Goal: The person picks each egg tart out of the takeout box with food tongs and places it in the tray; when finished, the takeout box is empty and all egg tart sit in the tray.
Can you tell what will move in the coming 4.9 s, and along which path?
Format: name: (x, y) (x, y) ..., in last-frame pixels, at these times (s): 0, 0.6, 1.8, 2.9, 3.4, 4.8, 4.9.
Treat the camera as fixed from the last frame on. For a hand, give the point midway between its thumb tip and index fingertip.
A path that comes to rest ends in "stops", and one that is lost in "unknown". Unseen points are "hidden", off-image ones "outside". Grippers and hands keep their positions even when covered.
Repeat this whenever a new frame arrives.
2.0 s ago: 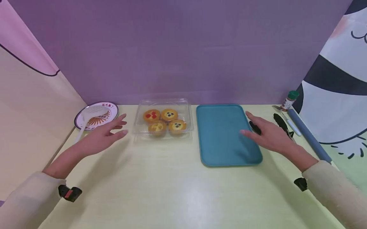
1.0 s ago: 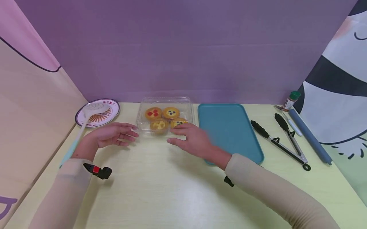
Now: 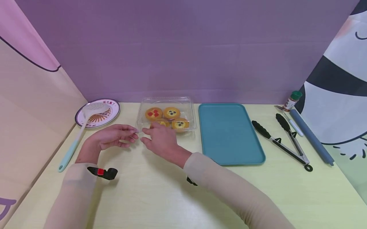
right hand: (137, 134) (134, 136) (134, 135) (135, 133) (135, 131) (132, 110) (132, 108)

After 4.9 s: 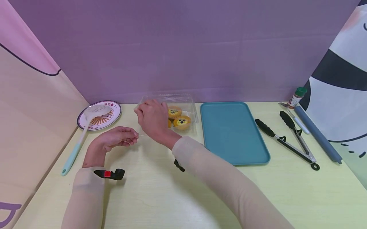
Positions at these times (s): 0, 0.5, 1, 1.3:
clear plastic takeout box: (168, 114) (169, 114) (171, 111) (173, 108)
right hand: (132, 110) (134, 104) (134, 94) (137, 81)

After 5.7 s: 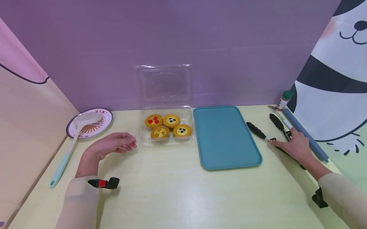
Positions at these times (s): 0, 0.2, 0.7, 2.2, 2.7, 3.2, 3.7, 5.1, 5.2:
black-tipped metal food tongs: (278, 140) (277, 140) (278, 140) (280, 130) (275, 117) (258, 110) (239, 111) (197, 116) (192, 116)
right hand: (273, 135) (272, 136) (272, 137) (271, 130) (267, 117) (250, 111) (232, 111) (189, 113) (185, 114)

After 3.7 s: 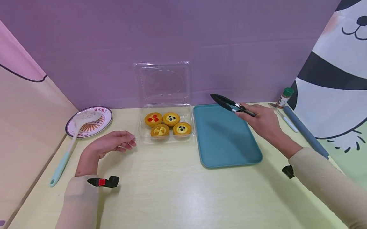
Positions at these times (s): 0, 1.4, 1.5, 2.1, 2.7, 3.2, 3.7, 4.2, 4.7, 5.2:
black-tipped metal food tongs: (239, 109) (197, 114) (192, 114) (182, 118) (176, 120) stops
right hand: (232, 108) (189, 111) (185, 112) (173, 115) (166, 117) (165, 118) (164, 116) (164, 123) stops

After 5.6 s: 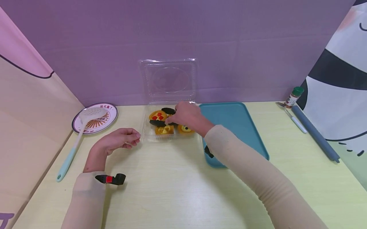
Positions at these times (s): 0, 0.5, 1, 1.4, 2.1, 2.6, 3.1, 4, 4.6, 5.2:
black-tipped metal food tongs: (178, 119) (178, 119) (178, 118) (179, 117) (188, 113) (206, 111) (228, 109) (232, 115) stops
egg tart with red topping: (158, 117) (157, 117) (158, 115) (158, 113) (166, 106) (183, 103) (204, 99) (211, 111) stops
right hand: (168, 121) (166, 117) (167, 116) (169, 114) (181, 110) (199, 107) (221, 105) (223, 112) stops

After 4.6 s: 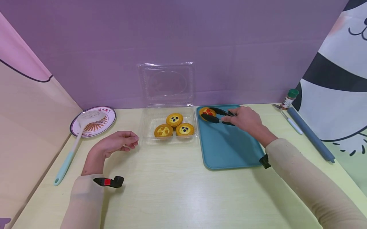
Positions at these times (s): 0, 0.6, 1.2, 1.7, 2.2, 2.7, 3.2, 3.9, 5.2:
black-tipped metal food tongs: (228, 117) (227, 118) (228, 118) (228, 118) (228, 116) (229, 110) (217, 112) (201, 117) (196, 119)
right hand: (219, 115) (219, 115) (220, 115) (220, 115) (221, 114) (221, 108) (211, 109) (192, 115) (187, 118)

